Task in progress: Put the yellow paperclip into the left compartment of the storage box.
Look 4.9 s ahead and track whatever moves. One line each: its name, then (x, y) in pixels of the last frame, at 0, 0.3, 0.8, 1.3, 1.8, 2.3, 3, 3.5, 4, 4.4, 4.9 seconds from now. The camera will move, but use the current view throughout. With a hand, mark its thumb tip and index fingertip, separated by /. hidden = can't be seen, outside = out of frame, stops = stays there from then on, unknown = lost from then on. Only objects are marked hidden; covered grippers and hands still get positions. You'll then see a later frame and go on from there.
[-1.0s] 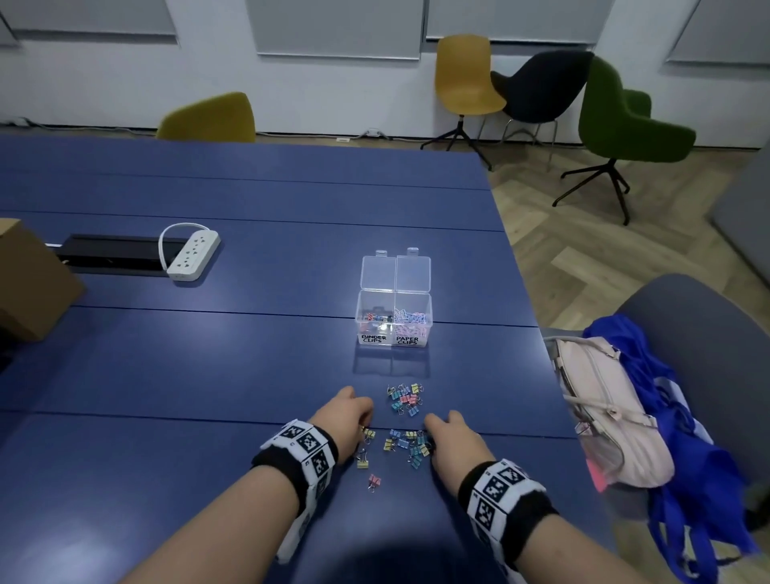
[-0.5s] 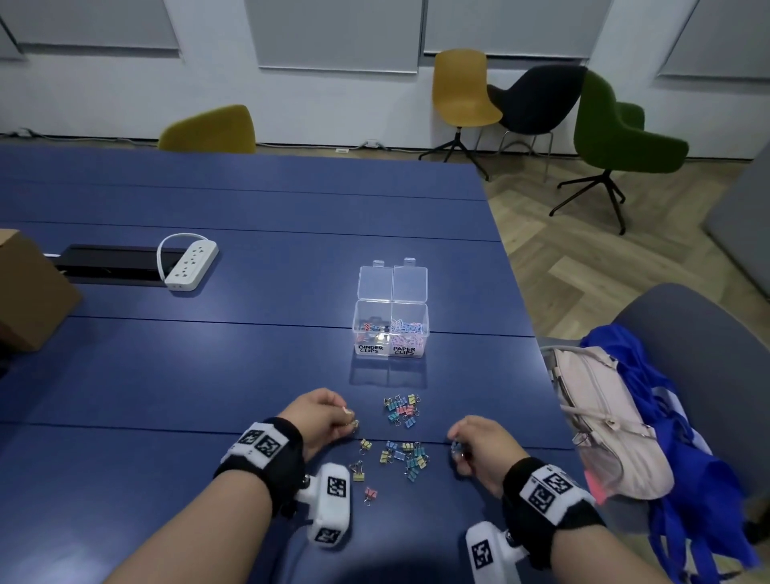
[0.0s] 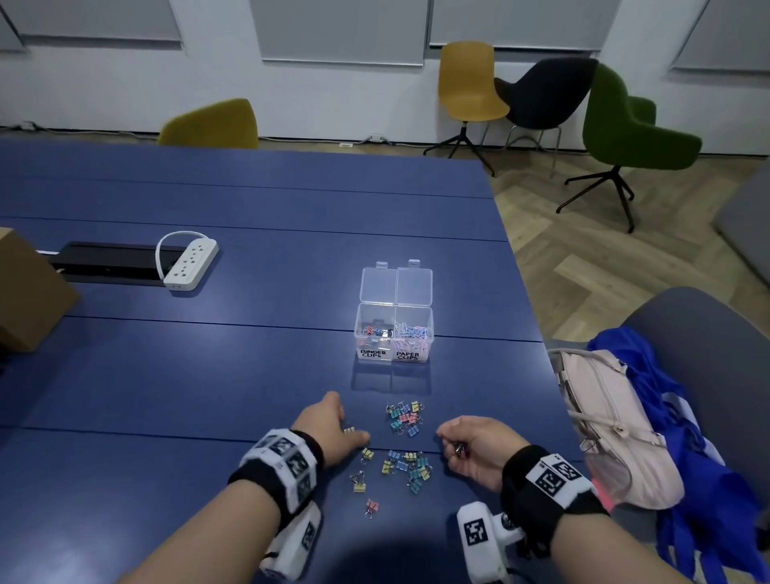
bunch of colorful binder clips: (405, 417) (405, 417) (405, 417) (405, 417) (410, 414) (389, 414) (357, 413) (360, 390) (362, 367) hidden hidden
small bunch of binder clips: (460, 449) (449, 428) (397, 311) hidden hidden hidden hidden hidden hidden hidden hidden
left hand: (367, 432)/(341, 422) (355, 425)/(350, 419) (355, 338)/(353, 337) (386, 308)/(391, 307) (407, 436)/(407, 396) (374, 416)/(379, 417) (373, 395)/(363, 399) (405, 429)/(397, 410) (374, 356)/(370, 351) (377, 289)/(382, 303) (349, 370)/(351, 364)
right hand: (441, 434)/(441, 433) (436, 415)/(435, 419) (400, 279)/(393, 297) (435, 300)/(428, 305) (404, 441)/(409, 394) (427, 421)/(418, 411) (469, 440)/(466, 421) (458, 434)/(444, 420) (437, 398)/(438, 390) (387, 300)/(378, 297) (452, 404)/(447, 400)

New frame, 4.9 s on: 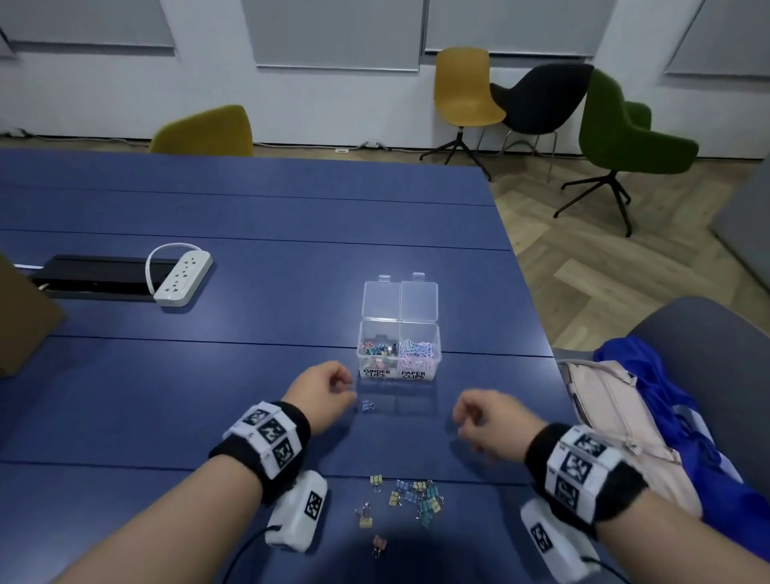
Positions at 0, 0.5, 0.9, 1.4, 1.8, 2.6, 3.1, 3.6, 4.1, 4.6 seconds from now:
bunch of blue, green and yellow binder clips: (417, 497) (404, 491) (403, 493) (417, 491) (400, 493) (357, 450) (333, 461) (359, 491) (355, 481) (367, 334)
bunch of green and yellow binder clips: hidden hidden hidden hidden hidden (451, 490) (443, 497) (443, 473) (443, 449) (444, 427)
left hand: (352, 393)/(354, 387) (395, 501)/(382, 443) outside/(379, 455) outside/(379, 468) (408, 531)/(395, 476) (365, 449)/(370, 455) (344, 432)/(345, 446) (369, 472)/(373, 480) (359, 460)/(375, 467) (361, 307)/(381, 318)
right hand: (463, 430)/(458, 425) (435, 491)/(416, 475) (443, 500)/(428, 479) (432, 507)/(446, 474) (408, 501)/(413, 481) (460, 499)/(459, 479) (423, 465)/(415, 472) (410, 472)/(408, 480) (405, 491)/(397, 472) (432, 415)/(434, 417)

